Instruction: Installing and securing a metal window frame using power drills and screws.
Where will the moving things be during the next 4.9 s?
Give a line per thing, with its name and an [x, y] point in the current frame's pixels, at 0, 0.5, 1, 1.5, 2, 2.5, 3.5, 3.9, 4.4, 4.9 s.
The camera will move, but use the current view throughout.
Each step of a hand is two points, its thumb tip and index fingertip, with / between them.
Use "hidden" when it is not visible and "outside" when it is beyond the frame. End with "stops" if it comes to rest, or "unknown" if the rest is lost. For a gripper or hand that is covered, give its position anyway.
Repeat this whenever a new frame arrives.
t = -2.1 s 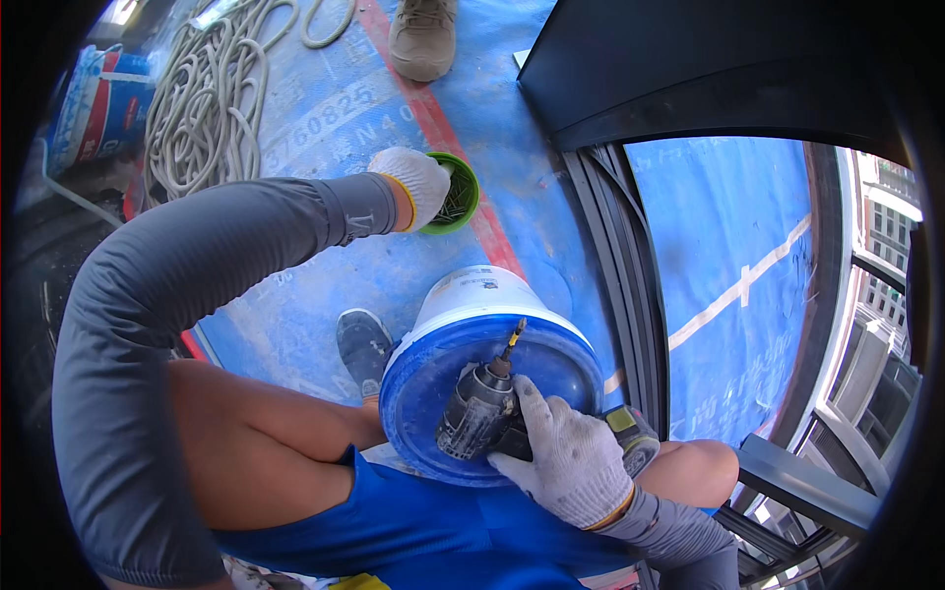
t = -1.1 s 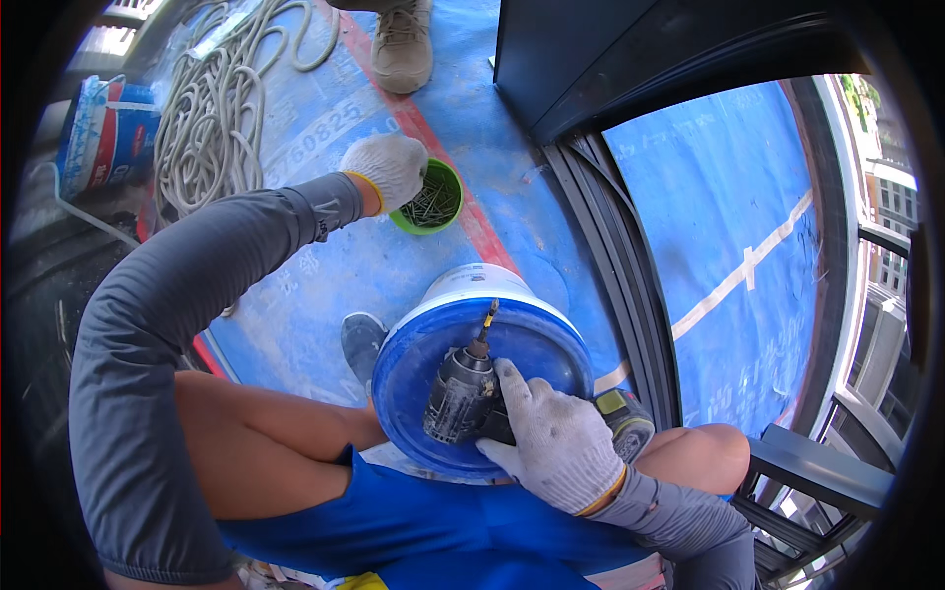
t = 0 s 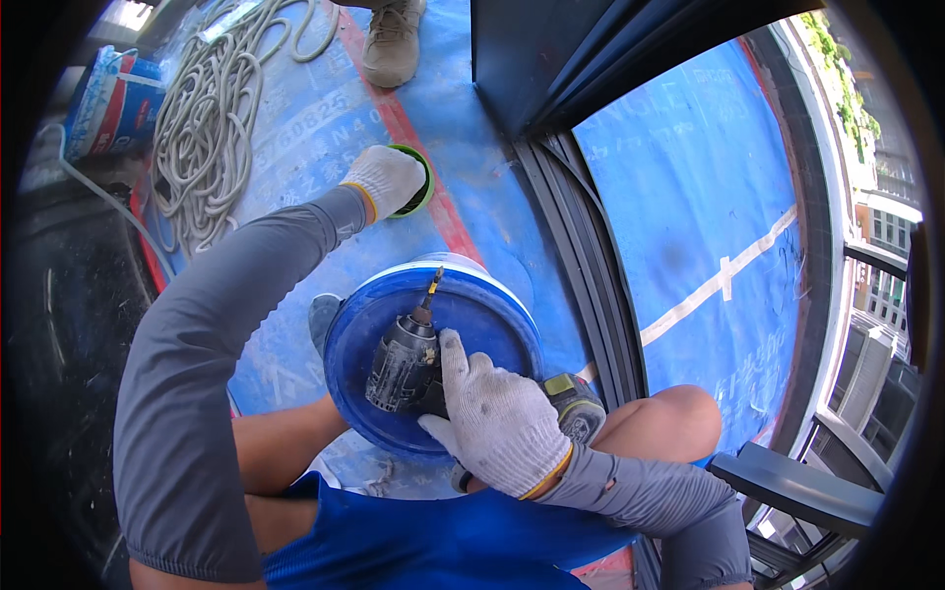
cordless impact driver: [409, 366] [422, 361] [622, 341] [604, 217] [562, 194] [556, 193] [557, 194] [548, 197] [549, 197] [553, 212]
handful of metal screws: hidden [378, 191] [379, 232] [465, 225] hidden hidden hidden [529, 139] [528, 144] [531, 158]
left hand: [399, 182]/[393, 182] [361, 198]/[353, 197] [383, 200]/[380, 221] [488, 193]/[473, 212] [561, 158]/[547, 181] [567, 159]/[551, 184] [563, 154]/[547, 177] [525, 129]/[535, 140] [528, 133]/[539, 144] [535, 149]/[547, 162]
right hand: [432, 421]/[455, 335] [440, 414]/[466, 324] [582, 373]/[577, 322] [595, 227]/[601, 188] [568, 199]/[574, 174] [561, 195]/[566, 170] [559, 193]/[568, 173] [556, 197]/[564, 180] [560, 197]/[566, 177] [562, 210]/[569, 193]

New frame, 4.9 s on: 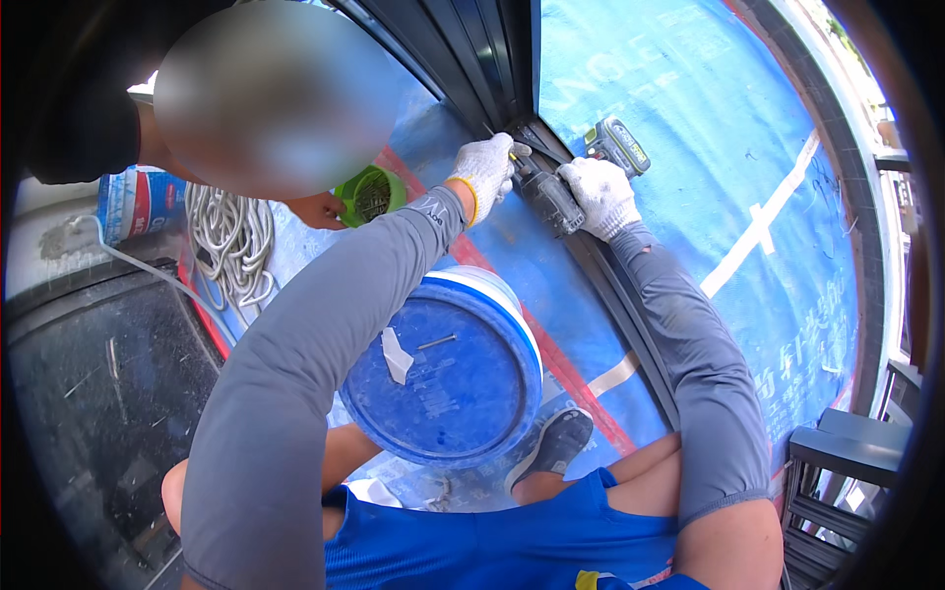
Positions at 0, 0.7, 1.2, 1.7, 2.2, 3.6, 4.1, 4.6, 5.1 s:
cordless impact driver: [552, 201] [592, 246] [595, 257] [573, 254] [586, 246] [550, 194] [553, 195] [548, 195] [546, 189]
handful of metal screws: [511, 153] [463, 224] [353, 271] [499, 188] [513, 179] [503, 148] hidden hidden hidden
left hand: [510, 143]/[529, 153] [462, 210]/[466, 217] [364, 249]/[368, 254] [477, 161]/[496, 162] [489, 149]/[503, 154] [492, 127]/[504, 133] [551, 154]/[542, 175] [558, 164]/[555, 174] [553, 153]/[547, 163]
right hand: [561, 196]/[562, 177] [601, 236]/[587, 208] [606, 249]/[585, 213] [573, 260]/[560, 198] [583, 252]/[573, 196] [558, 193]/[563, 170] [554, 193]/[559, 171] [552, 187]/[556, 164] [547, 179]/[551, 158]

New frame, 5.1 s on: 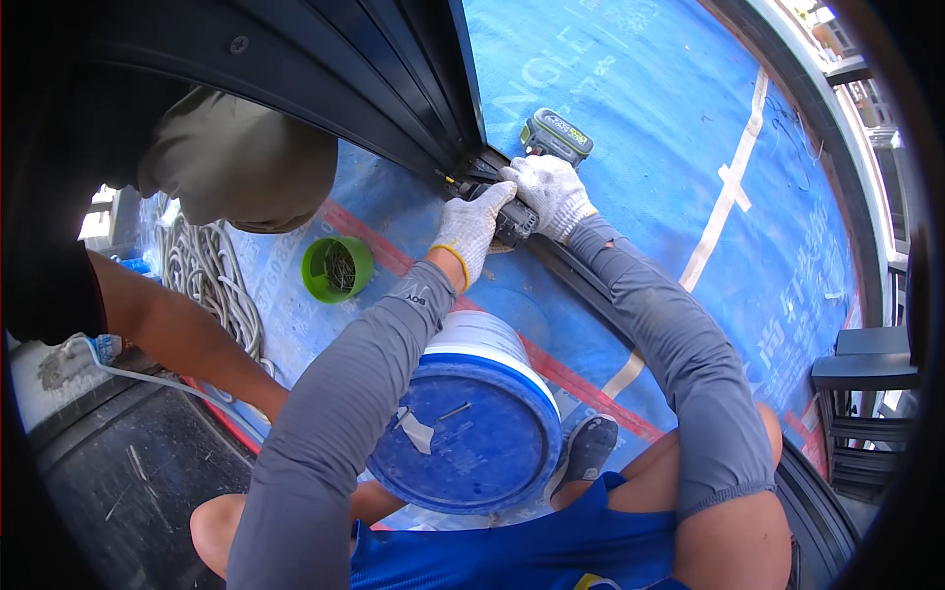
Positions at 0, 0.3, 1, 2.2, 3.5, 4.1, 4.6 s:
cordless impact driver: [512, 218] [511, 216] [486, 218] [488, 306] [439, 349] [438, 357] [412, 432]
white bucket with blue lid: [462, 422] [462, 422] [462, 422] [462, 422] [296, 416] [283, 419] [286, 416]
left hand: [511, 183]/[507, 191] [507, 182]/[503, 187] [520, 182]/[512, 186] [425, 373]/[399, 358] [227, 401]/[236, 405] [220, 413]/[223, 406] [233, 412]/[220, 404]
right hand: [511, 206]/[509, 184] [510, 203]/[506, 180] [518, 198]/[502, 173] [566, 261]/[570, 235] [492, 339]/[501, 299] [481, 350]/[493, 304] [526, 310]/[547, 268]

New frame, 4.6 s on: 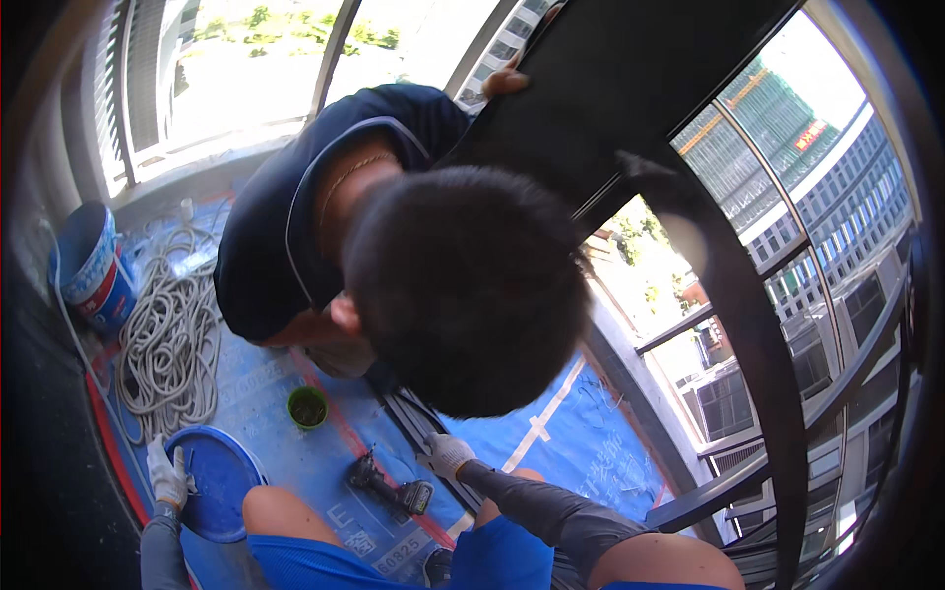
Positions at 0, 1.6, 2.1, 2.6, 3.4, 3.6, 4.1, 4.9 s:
white bucket with blue lid: [213, 481] [173, 463] [173, 463] [173, 463] hidden hidden hidden hidden

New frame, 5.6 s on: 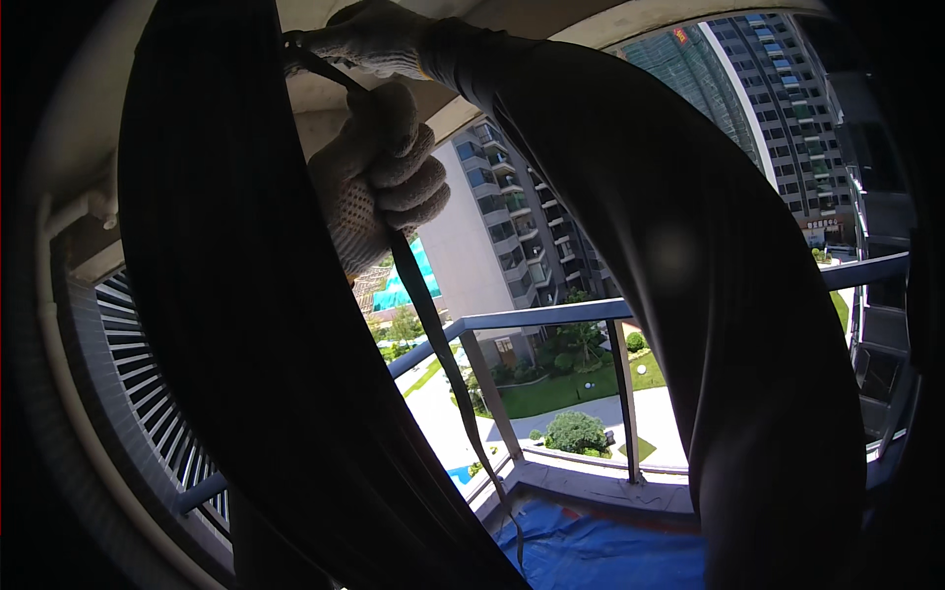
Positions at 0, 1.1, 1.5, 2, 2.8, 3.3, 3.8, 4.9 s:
black ratchet strap: [354, 96] [306, 104] [291, 141] [336, 162] [403, 215] [429, 344] [455, 286] [494, 255]
left hand: [298, 131]/[371, 114] [311, 148]/[366, 132] [313, 156]/[309, 141] [349, 191]/[357, 180] [456, 367]/[461, 352] [559, 469]/[576, 451] [484, 527]/[490, 514] [355, 530]/[388, 525]
right hand: [297, 59]/[320, 63] [307, 91]/[321, 114] [297, 134]/[302, 153] [287, 220]/[287, 219] [379, 241]/[390, 229] [391, 257]/[406, 246] [466, 290]/[483, 268] [535, 206]/[571, 182]

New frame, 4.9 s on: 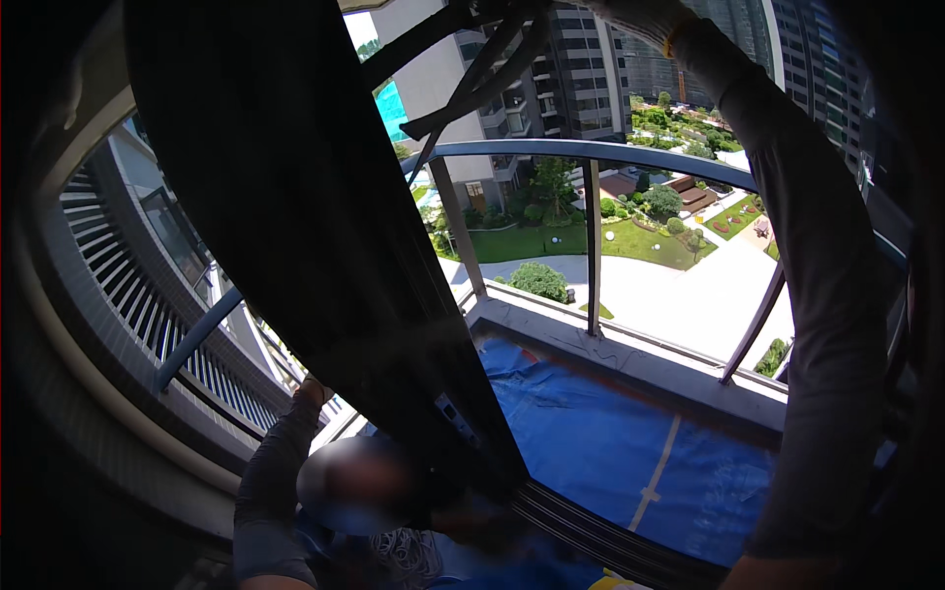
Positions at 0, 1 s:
black ratchet strap: [480, 22] [542, 83]
left hand: [312, 345]/[347, 339] [476, 141]/[557, 164]
right hand: outside [562, 81]/[602, 65]

